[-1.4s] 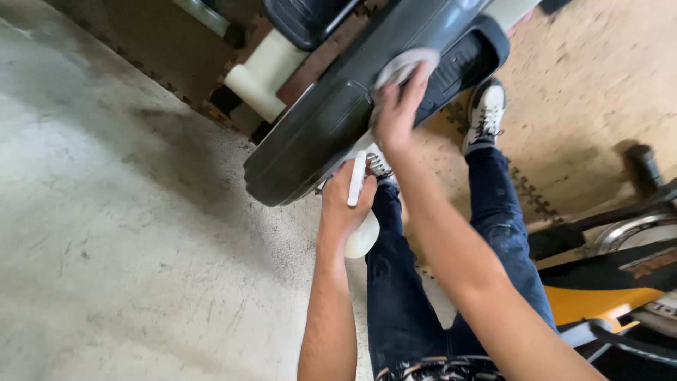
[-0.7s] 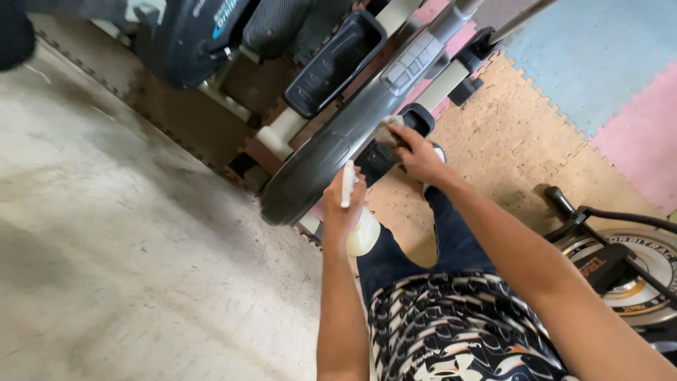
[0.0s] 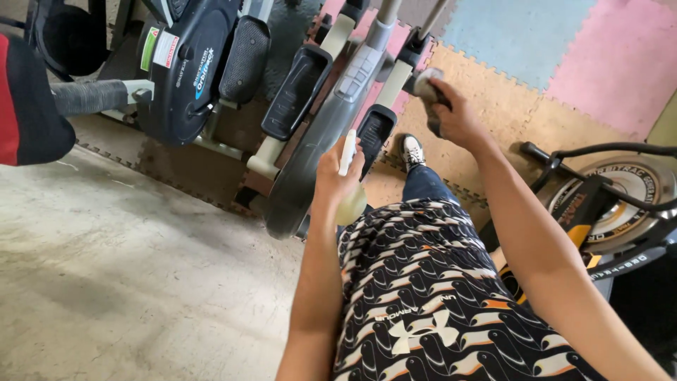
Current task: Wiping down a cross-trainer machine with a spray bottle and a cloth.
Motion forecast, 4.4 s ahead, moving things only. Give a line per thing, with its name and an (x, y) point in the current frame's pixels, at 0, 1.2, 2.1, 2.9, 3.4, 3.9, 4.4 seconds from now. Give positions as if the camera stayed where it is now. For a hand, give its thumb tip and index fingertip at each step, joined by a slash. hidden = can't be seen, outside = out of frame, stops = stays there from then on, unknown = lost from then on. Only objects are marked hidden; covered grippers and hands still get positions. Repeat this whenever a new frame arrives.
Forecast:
white spray bottle: (349, 178) (433, 96) (400, 70) (399, 76) (394, 71) (407, 41) (410, 50)
gray-brown cleaning cloth: (428, 93) (472, 22) (394, 21) (395, 26) outside outside outside
left hand: (358, 150)/(355, 138) (438, 64)/(425, 72) (393, 48)/(388, 56) (393, 56)/(393, 61) (390, 51)/(386, 56) (406, 17)/(399, 22) (409, 28)/(404, 33)
right hand: (435, 107)/(431, 82) (483, 25)/(467, 12) (407, 35)/(389, 35) (409, 38)/(386, 44) (413, 21)/(401, 2) outside outside

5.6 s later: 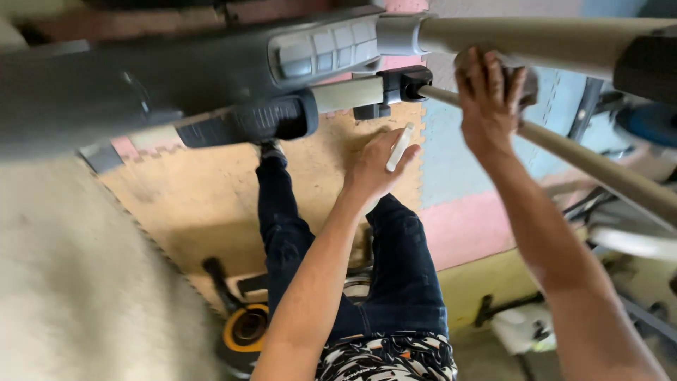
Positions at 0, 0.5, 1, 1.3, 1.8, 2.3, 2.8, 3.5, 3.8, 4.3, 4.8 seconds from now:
white spray bottle: (395, 159) (385, 179) (376, 162) (369, 152) (367, 152) (366, 161) (377, 161) (381, 159) (382, 156) (374, 156) (363, 159)
gray-brown cleaning cloth: (497, 80) (457, 94) (416, 74) (378, 75) (391, 76) (378, 83) (408, 107) (420, 101) (400, 101) (393, 88) (395, 79)
left hand: (418, 146)/(408, 134) (401, 162)/(391, 157) (387, 148)/(382, 144) (378, 138)/(372, 135) (376, 137)/(372, 134) (374, 147)/(371, 143) (386, 148)/(380, 141) (392, 147)/(383, 141) (391, 144)/(385, 138) (381, 142)/(376, 134) (371, 145)/(365, 140)
right hand: (471, 94)/(462, 74) (436, 99)/(436, 85) (391, 66)/(401, 67) (360, 83)/(364, 70) (375, 77)/(389, 67) (373, 101)/(372, 71) (419, 110)/(412, 96) (440, 90)/(429, 78) (410, 100)/(403, 96) (393, 104)/(387, 87) (401, 102)/(380, 71)

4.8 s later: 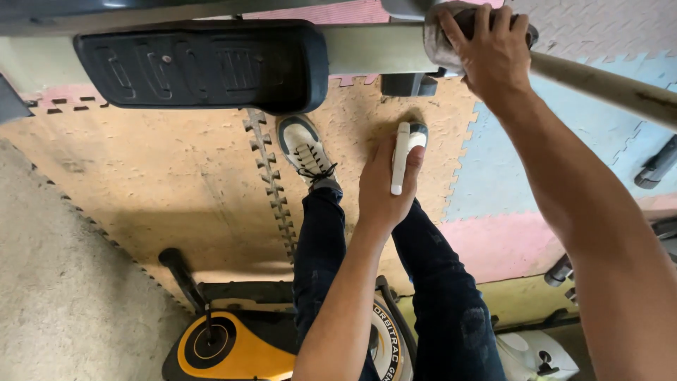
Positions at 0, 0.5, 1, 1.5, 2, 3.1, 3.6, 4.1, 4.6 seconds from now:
white spray bottle: (399, 169) (414, 167) (420, 162) (414, 163) (408, 163) (414, 165) (411, 167) (406, 168) (416, 223)
gray-brown cleaning cloth: (465, 35) (459, 32) (443, 29) (408, 89) (411, 81) (397, 90) (394, 91) (412, 87) (555, 88)
left hand: (420, 147)/(406, 135) (439, 145)/(420, 129) (445, 143)/(422, 127) (434, 145)/(416, 133) (428, 145)/(411, 134) (436, 148)/(415, 133) (434, 150)/(415, 132) (430, 152)/(411, 145) (450, 206)/(430, 175)
right hand: (464, 76)/(444, 17) (458, 70)/(438, 17) (444, 58)/(423, 21) (398, 106)/(386, 92) (389, 70)/(400, 55) (391, 100)/(383, 82) (390, 107)/(383, 89) (408, 96)/(411, 80) (500, 139)/(501, 105)

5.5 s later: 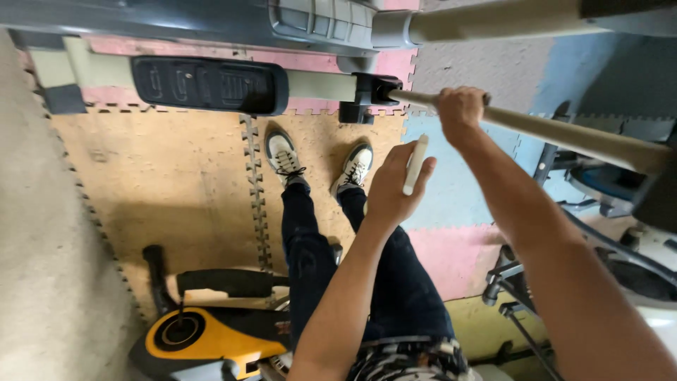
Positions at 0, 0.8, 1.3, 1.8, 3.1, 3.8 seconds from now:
white spray bottle: (413, 175) (460, 275) outside outside outside outside
gray-brown cleaning cloth: (465, 99) (584, 121) outside outside outside outside
left hand: (433, 159)/(419, 141) (522, 266)/(496, 217) outside/(611, 329) outside outside outside
right hand: (452, 110)/(458, 99) (560, 145)/(572, 115) outside outside outside outside

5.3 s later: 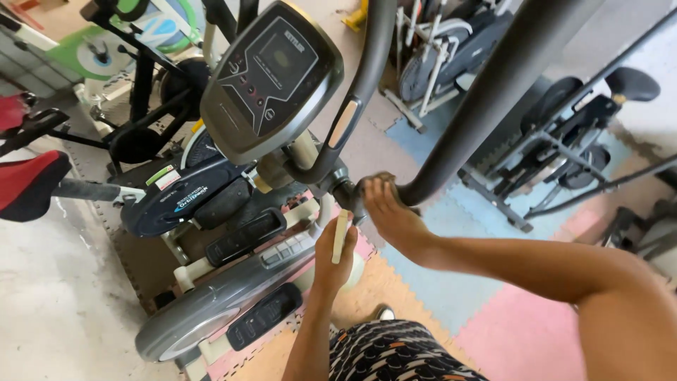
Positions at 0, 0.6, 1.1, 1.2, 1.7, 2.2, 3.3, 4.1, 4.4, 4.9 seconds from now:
white spray bottle: (343, 251) (375, 248) (372, 254) (370, 255) (363, 249) (337, 235) (247, 206) (254, 199) (254, 195) (254, 188)
gray-brown cleaning cloth: (381, 193) (407, 215) (426, 178) (408, 200) (435, 166) (413, 205) (330, 217) (321, 144) (366, 88) (330, 167)
left hand: (354, 229)/(351, 217) (389, 228)/(381, 212) (387, 234)/(380, 216) (385, 234)/(375, 216) (376, 229)/(370, 212) (354, 221)/(354, 201) (261, 200)/(277, 179) (272, 192)/(280, 165) (272, 186)/(279, 162) (272, 181)/(274, 158)
right hand: (391, 214)/(375, 188) (410, 225)/(406, 219) (446, 185)/(430, 157) (409, 202)/(394, 181) (421, 187)/(446, 146) (399, 226)/(386, 206) (337, 224)/(344, 209) (307, 160)/(303, 133) (348, 109)/(353, 90) (319, 165)/(339, 152)

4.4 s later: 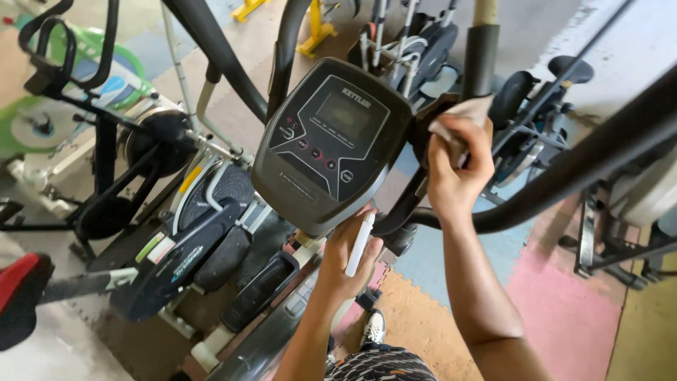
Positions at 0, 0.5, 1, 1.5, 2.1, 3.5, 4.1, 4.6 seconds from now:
white spray bottle: (358, 252) (350, 245) (287, 259) (244, 261) (214, 284) (223, 280) (237, 281) (258, 280)
gray-brown cleaning cloth: (455, 123) (410, 203) (422, 213) (316, 232) (310, 197) (321, 220) (306, 231) (318, 235)
left hand: (379, 239)/(371, 211) (370, 232)/(362, 208) (307, 251)/(311, 237) (262, 253)/(267, 236) (233, 272)/(236, 253) (240, 268)/(244, 255) (255, 270)/(261, 254) (275, 270)/(279, 253)
right hand: (434, 145)/(442, 127) (396, 204)/(414, 186) (372, 222)/(385, 199) (319, 250)/(311, 228) (289, 228)/(297, 224) (326, 250)/(299, 235) (333, 215)/(313, 204) (334, 221)/(330, 213)

